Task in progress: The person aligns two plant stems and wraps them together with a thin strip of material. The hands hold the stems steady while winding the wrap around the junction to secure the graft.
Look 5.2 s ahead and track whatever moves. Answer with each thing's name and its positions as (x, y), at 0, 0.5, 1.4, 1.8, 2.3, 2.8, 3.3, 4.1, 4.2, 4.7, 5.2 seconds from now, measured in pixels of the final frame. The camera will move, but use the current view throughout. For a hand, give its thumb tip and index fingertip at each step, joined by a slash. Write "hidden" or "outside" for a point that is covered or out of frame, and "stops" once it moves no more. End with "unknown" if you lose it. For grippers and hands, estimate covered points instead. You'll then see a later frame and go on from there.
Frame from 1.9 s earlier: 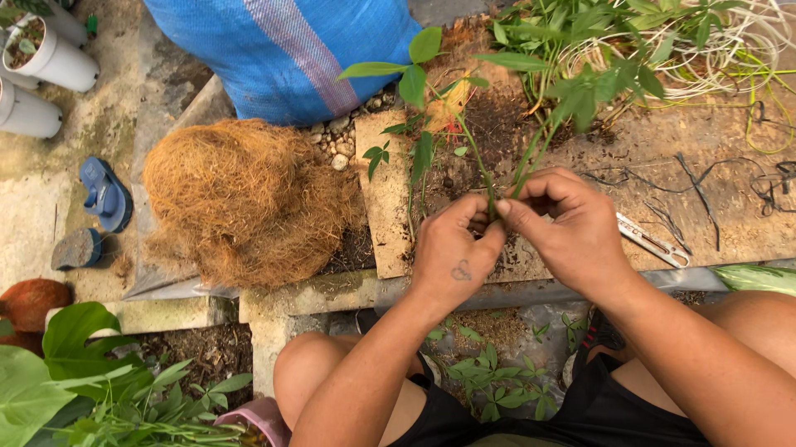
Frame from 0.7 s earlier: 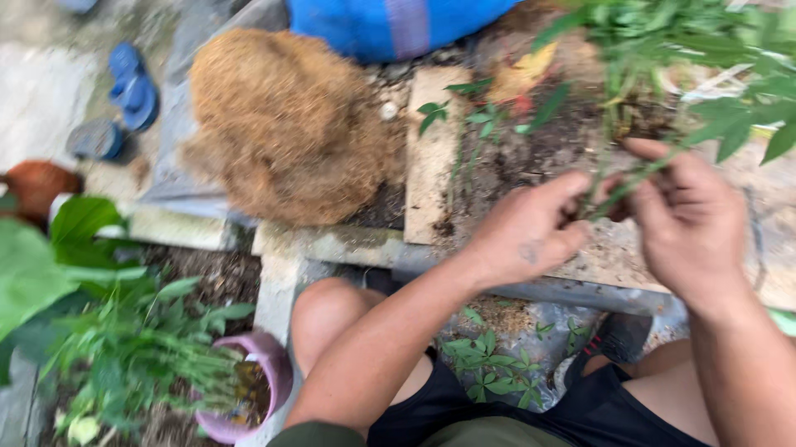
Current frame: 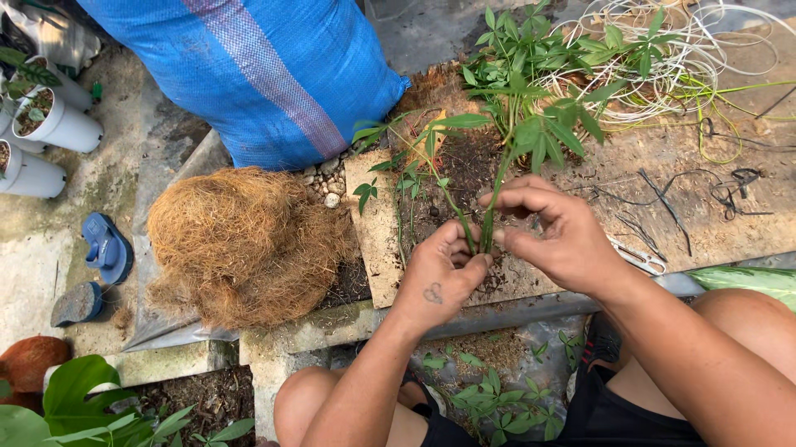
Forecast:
bunch of green leafy seedlings: (485, 223) (475, 216) (459, 206) (444, 209) (444, 215) (447, 208) (452, 203) (463, 201) (459, 198) (468, 209) (468, 209)
left hand: (490, 257)/(485, 242) (481, 251)/(476, 243) (464, 227)/(474, 219) (459, 223)/(469, 221) (442, 213)/(456, 208) (445, 211)/(454, 229) (469, 231)/(464, 224) (477, 234)/(473, 226) (474, 233)/(471, 227) (471, 240)/(470, 236) (471, 243)/(468, 237)
right hand: (502, 234)/(490, 206) (484, 238)/(488, 236) (476, 252)/(478, 235) (476, 255)/(467, 238) (476, 243)/(465, 247) (484, 235)/(474, 232) (485, 229)/(478, 223) (492, 230)/(485, 223) (491, 232)/(485, 222) (485, 241)/(478, 232) (484, 244)/(477, 232)

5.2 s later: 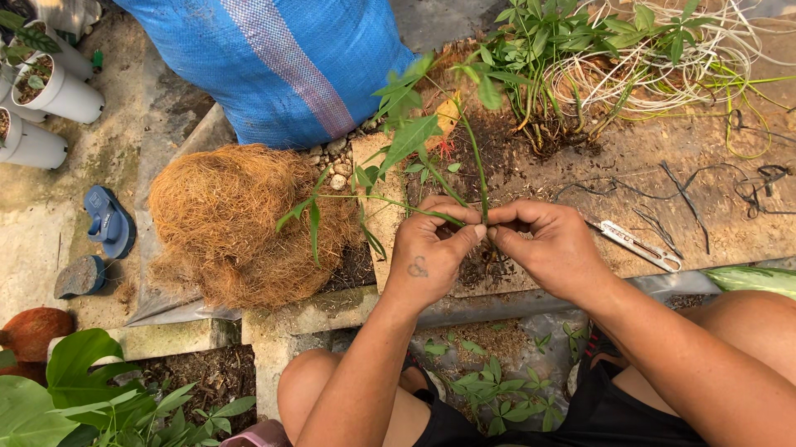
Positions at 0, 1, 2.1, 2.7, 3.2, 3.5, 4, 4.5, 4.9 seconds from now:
bunch of green leafy seedlings: (480, 196) (510, 147) (482, 199) (481, 201) (478, 197) (477, 198) (480, 195) (482, 190) (488, 189)
left hand: (481, 232)/(478, 225) (553, 167)/(541, 152) (499, 206)/(495, 202) (499, 208)/(494, 203) (495, 205)/(490, 202) (495, 206)/(489, 201) (492, 207)/(485, 188) (487, 203)/(480, 186) (493, 209)/(488, 188)
right hand: (494, 234)/(487, 220) (549, 197)/(554, 191) (511, 224)/(515, 216) (511, 231)/(515, 218) (512, 224)/(505, 213) (510, 230)/(504, 217) (509, 226)/(501, 214) (508, 222)/(504, 209) (508, 218)/(505, 204)

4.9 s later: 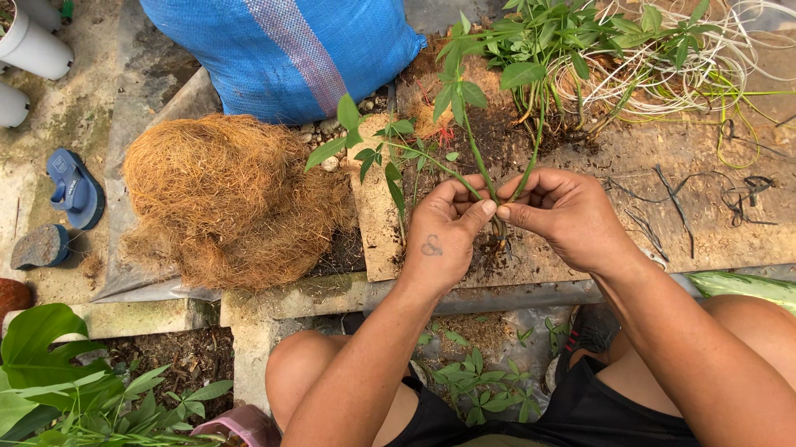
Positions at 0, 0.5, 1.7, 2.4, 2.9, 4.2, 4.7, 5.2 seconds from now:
left hand: (491, 201)/(487, 180) (479, 195)/(477, 173) (480, 199)/(483, 188) (476, 197)/(477, 191) (481, 197)/(478, 181) (488, 217)/(483, 208) (490, 210)/(481, 208) (486, 208)/(480, 202)
right hand: (505, 212)/(504, 197) (504, 211)/(499, 196) (498, 217)/(496, 202) (495, 210)/(494, 194) (499, 203)/(500, 192) (503, 200)/(507, 188) (505, 196)/(509, 184) (507, 192)/(511, 183)

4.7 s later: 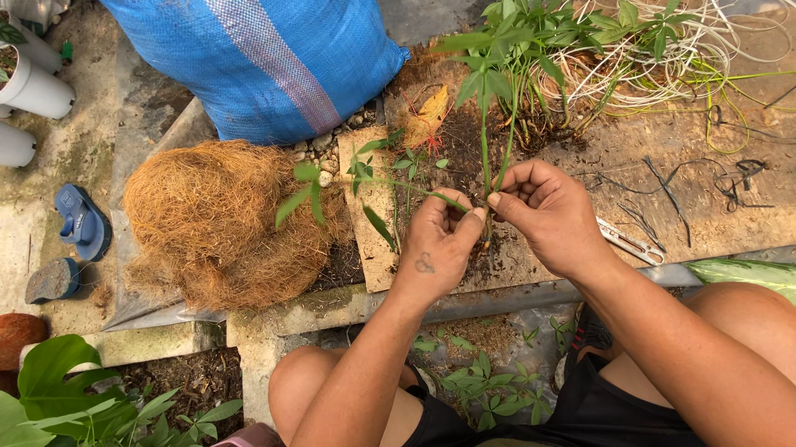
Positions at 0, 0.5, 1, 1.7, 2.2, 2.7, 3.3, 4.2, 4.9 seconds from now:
bunch of green leafy seedlings: (486, 184) (491, 183) (491, 185) (495, 184) (494, 184) (493, 182) (481, 187) (475, 188) (470, 188)
left hand: (481, 213)/(473, 212) (477, 212)/(471, 206) (487, 217)/(482, 208) (493, 224)/(493, 207) (489, 221)/(489, 213) (487, 217)/(489, 206) (488, 225)/(487, 214) (474, 208)/(472, 203) (471, 209)/(462, 193)

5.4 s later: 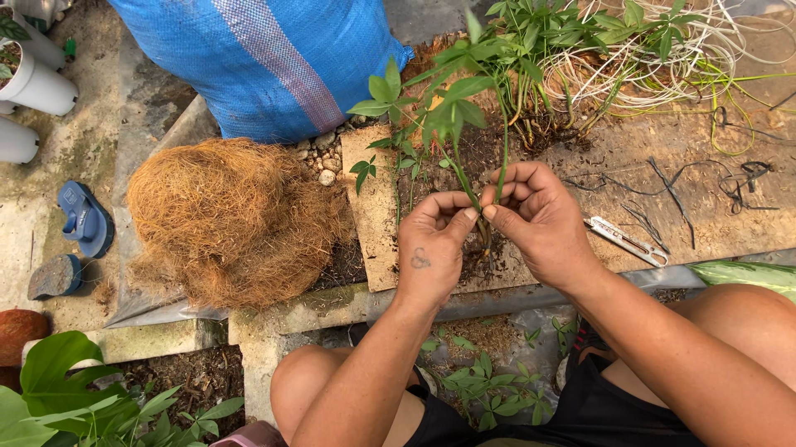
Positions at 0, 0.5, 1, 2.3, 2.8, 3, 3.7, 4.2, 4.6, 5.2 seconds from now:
left hand: (475, 209)/(474, 198) (481, 204)/(477, 211) (493, 227)/(490, 228) (473, 206)/(473, 207) (468, 205)/(470, 206) (467, 204)/(469, 204) (465, 204)/(464, 204) (424, 190)/(427, 187) (447, 199)/(404, 146) (472, 205)/(473, 200)
right hand: (487, 212)/(495, 180) (486, 218)/(489, 192) (568, 170)/(567, 159) (485, 214)/(488, 211) (480, 222)/(486, 212) (472, 228)/(480, 217) (479, 214)/(483, 204) (485, 206)/(489, 195) (485, 204)/(491, 192) (483, 213)/(486, 199)

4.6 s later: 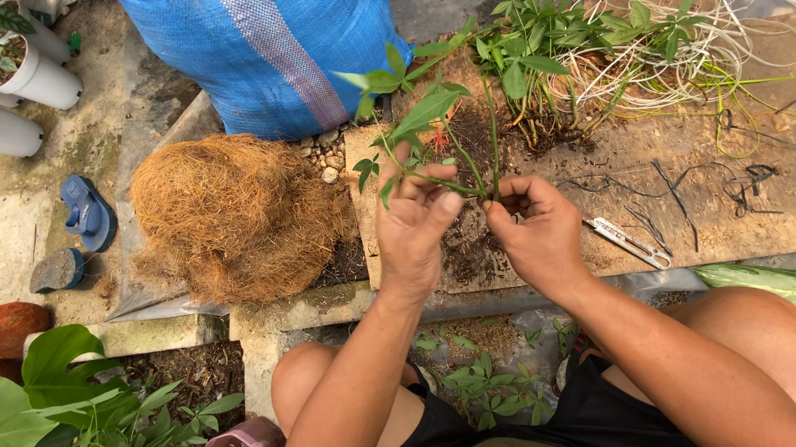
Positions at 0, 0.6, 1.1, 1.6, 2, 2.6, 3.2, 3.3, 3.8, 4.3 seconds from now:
left hand: (451, 198)/(408, 144) (475, 204)/(476, 200) (471, 202)/(469, 187) (478, 209)/(480, 199) (482, 208)/(481, 198) (485, 214)/(483, 199) (486, 210)/(485, 200) (485, 212)/(485, 202) (488, 213)/(480, 193) (492, 219)/(482, 191)
right hand: (488, 204)/(494, 192) (486, 213)/(490, 198) (484, 210)/(486, 204) (490, 217)/(484, 203) (494, 208)/(494, 206) (495, 218)/(490, 214) (501, 198)/(501, 186) (500, 200)/(500, 184) (496, 207)/(511, 153) (499, 202)/(499, 170)

